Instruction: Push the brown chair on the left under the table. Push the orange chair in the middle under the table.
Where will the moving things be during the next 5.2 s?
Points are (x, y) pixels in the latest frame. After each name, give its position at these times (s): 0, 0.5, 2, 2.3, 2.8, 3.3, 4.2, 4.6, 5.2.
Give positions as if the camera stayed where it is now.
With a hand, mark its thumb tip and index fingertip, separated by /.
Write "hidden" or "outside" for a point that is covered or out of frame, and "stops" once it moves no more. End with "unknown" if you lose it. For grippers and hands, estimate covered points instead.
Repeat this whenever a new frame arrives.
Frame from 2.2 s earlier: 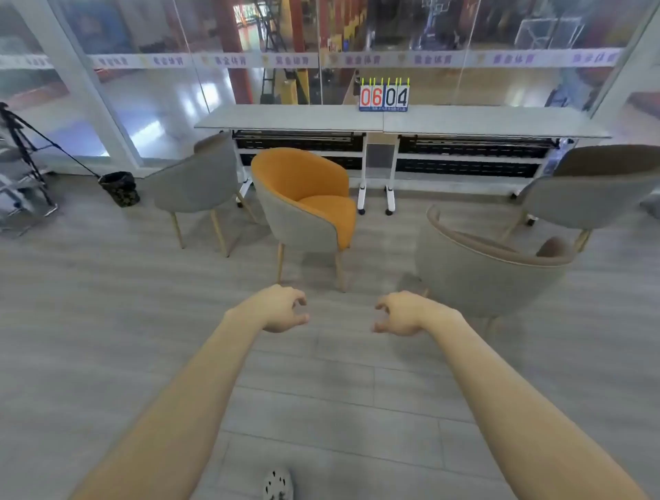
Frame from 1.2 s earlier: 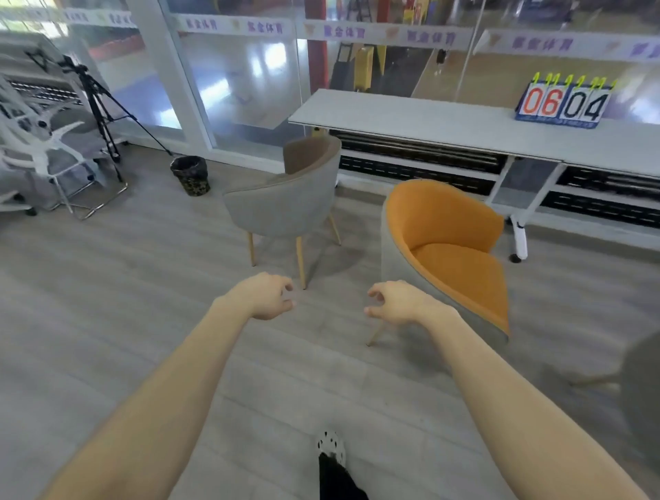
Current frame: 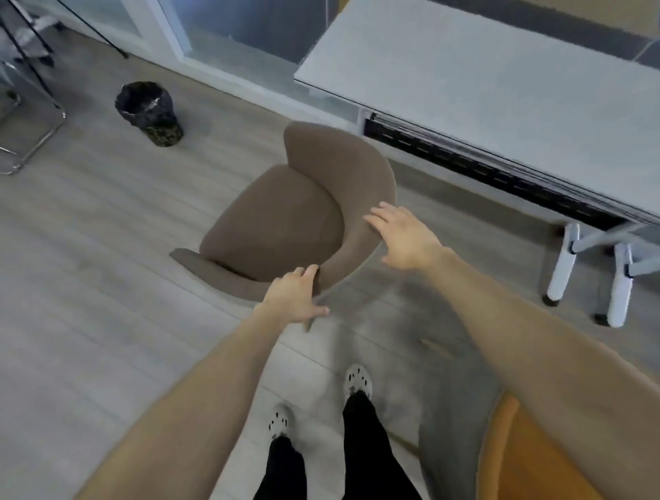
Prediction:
brown and grey armchair: (294, 216) (289, 224) (303, 277) (314, 252) (346, 200) (352, 183) (367, 191) stops
orange and grey armchair: (516, 443) (516, 443) (516, 443) (516, 443) (516, 443) (516, 443) (516, 443) (539, 470) (532, 463)
left hand: (329, 310)/(313, 266) (315, 305)/(315, 276) (218, 293)/(187, 250) (234, 255)/(208, 213) (274, 185)/(256, 146) (286, 165)/(274, 145) (403, 352)/(419, 335) (474, 380)/(515, 391) (475, 380)/(504, 388)
right hand: (384, 256)/(369, 215) (379, 264)/(365, 226) (306, 343)/(358, 348) (316, 304)/(366, 311) (351, 231)/(385, 234) (360, 204)/(385, 208) (445, 491)/outside (439, 461)/(477, 491) (449, 469)/(479, 481)

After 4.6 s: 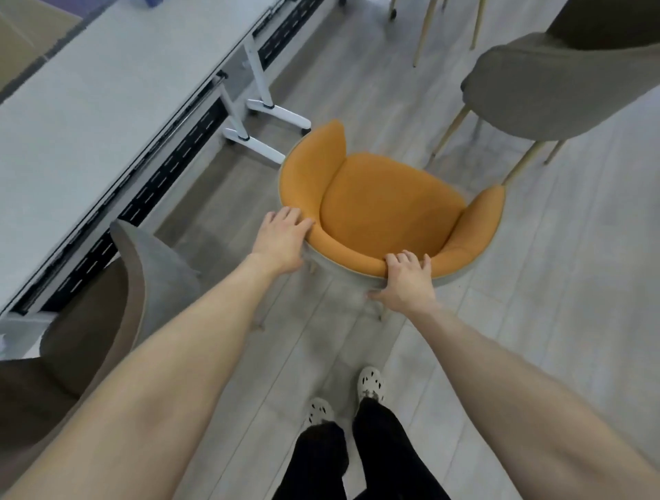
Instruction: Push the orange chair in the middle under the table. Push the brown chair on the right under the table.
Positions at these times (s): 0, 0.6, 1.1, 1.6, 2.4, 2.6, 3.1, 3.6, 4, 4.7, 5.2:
orange and grey armchair: (387, 211) (387, 216) (358, 192) (317, 176) (290, 134) (284, 124) (270, 112) (277, 119) stops
brown and grey armchair: (562, 74) (562, 74) (562, 74) (562, 74) (562, 74) (562, 74) (562, 74) (562, 74) (562, 74) (562, 74) outside
left hand: (301, 259)/(311, 228) (308, 254)/(316, 231) (333, 239)/(323, 220) (366, 209)/(335, 202) (348, 124)/(317, 143) (341, 105)/(311, 128) (324, 88)/(295, 113) (341, 97)/(319, 105) (414, 113)/(395, 121) (588, 73)/(560, 80) outside/(644, 59)
right hand: (366, 296)/(387, 268) (374, 287)/(383, 263) (405, 228)/(394, 211) (394, 196)/(379, 170) (369, 122)/(349, 110) (360, 104)/(340, 95) (340, 84)/(320, 77) (353, 65)/(331, 53) (447, 64)/(431, 59) (654, 19)/(635, 15) outside

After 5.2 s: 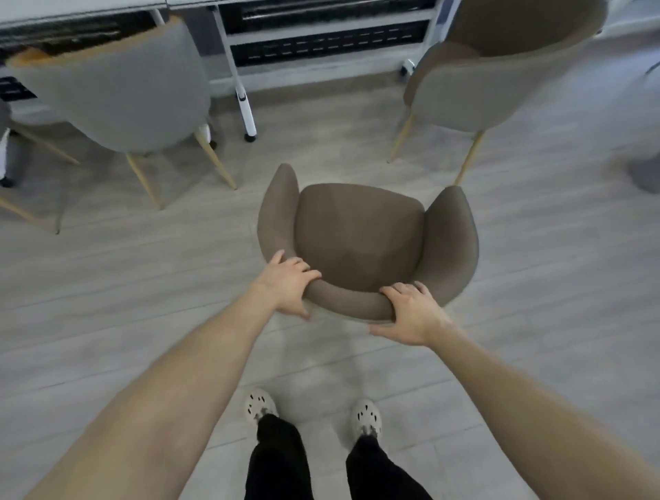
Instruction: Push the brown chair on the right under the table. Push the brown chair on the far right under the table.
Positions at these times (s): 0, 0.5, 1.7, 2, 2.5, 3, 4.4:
brown and grey armchair: (366, 242) (352, 249) (331, 176) (321, 134) (312, 104) (299, 64) (293, 66)
left hand: (316, 320)/(320, 276) (339, 328)/(318, 298) (296, 188)/(259, 177) (301, 124)/(274, 121) (311, 98)/(294, 104) (293, 42)/(278, 52) (447, 34)/(442, 33)
right hand: (367, 326)/(384, 296) (406, 323)/(389, 297) (393, 170)/(431, 154) (356, 111)/(376, 102) (331, 89)/(341, 96) (310, 30)/(321, 45) (517, 50)/(519, 54)

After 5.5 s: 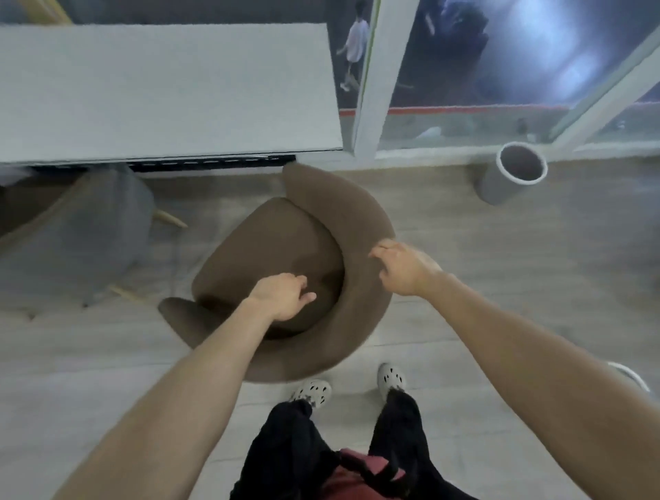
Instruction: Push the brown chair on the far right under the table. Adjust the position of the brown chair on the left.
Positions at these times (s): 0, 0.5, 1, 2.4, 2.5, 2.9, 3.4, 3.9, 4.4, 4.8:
brown and grey armchair: (289, 270) (284, 265) (292, 302) (285, 283) (286, 264) (285, 209) (276, 201) (225, 224) (225, 224) hidden
left hand: (313, 292)/(301, 287) (342, 350)/(333, 315) (302, 409)/(313, 365) (234, 373)/(250, 344) (239, 354)/(252, 323) (254, 290)/(255, 263) (262, 279)/(260, 250) (34, 345)/(31, 329) outside outside
right hand: (386, 273)/(375, 259) (392, 296)/(373, 270) (376, 367)/(366, 332) (327, 366)/(338, 333) (327, 345)/(339, 312) (320, 280)/(332, 253) (322, 275)/(334, 243) (92, 321)/(96, 282) outside outside

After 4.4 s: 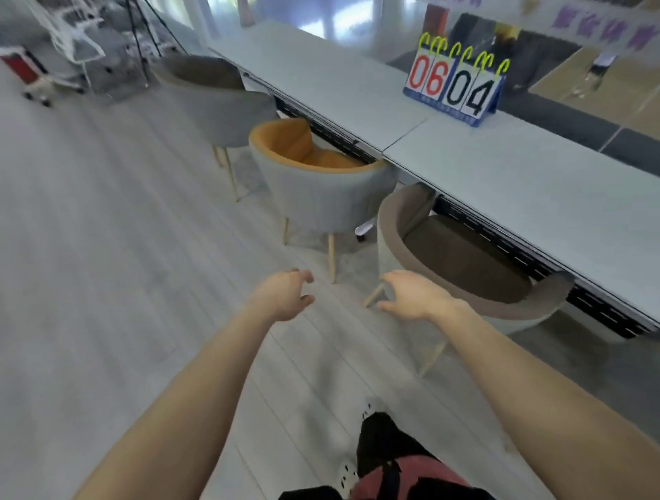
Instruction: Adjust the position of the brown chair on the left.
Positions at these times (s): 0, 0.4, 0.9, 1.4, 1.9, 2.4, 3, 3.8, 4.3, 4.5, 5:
brown and grey armchair: (211, 98) (211, 98) (211, 98) (211, 98) (211, 98) (215, 98) (215, 99) (206, 105) (200, 106) (198, 104) (202, 109)
left hand: (313, 296)/(309, 280) (215, 210)/(216, 199) (144, 157)/(144, 153) (141, 107)/(146, 105) (153, 67)/(158, 66) (156, 68)/(174, 76) (158, 80)/(175, 83) (147, 93)/(166, 94) (142, 94)/(162, 96) (154, 80)/(168, 82) (161, 89)/(168, 78)
right hand: (378, 306)/(383, 279) (280, 214)/(288, 201) (213, 151)/(223, 144) (195, 115)/(209, 113) (192, 81)/(205, 83) (186, 84)/(201, 97) (190, 95)/(205, 97) (189, 100)/(202, 103) (184, 105)/(199, 105) (184, 100)/(199, 105) (190, 108)/(204, 108)

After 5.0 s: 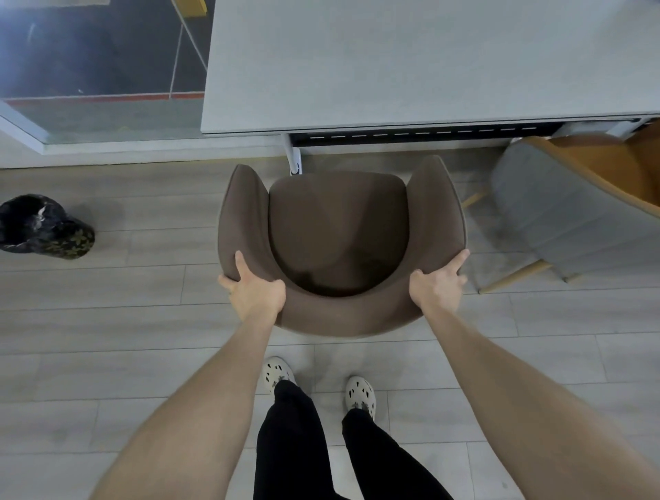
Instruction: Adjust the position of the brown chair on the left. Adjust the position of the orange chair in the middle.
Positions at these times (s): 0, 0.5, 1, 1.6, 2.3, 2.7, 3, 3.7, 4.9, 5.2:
brown and grey armchair: (340, 247) (343, 256) (345, 260) (353, 269) (347, 268) (347, 268) (347, 268) (347, 268) (358, 256) (357, 260)
left hand: (272, 289)/(240, 255) (270, 301)/(239, 262) (272, 308)/(241, 269) (280, 312)/(247, 275) (333, 337)/(312, 327) (488, 368)/(471, 345) (587, 356)/(562, 338) (503, 283)/(485, 270) (377, 357)/(385, 313) (375, 360)/(383, 315)
right hand: (422, 273)/(472, 252) (428, 292)/(475, 266) (430, 294)/(478, 269) (439, 303)/(489, 281) (494, 345)/(499, 335) (619, 396)/(611, 379) outside (585, 294)/(572, 289) (458, 275)/(493, 250) (454, 277)/(492, 255)

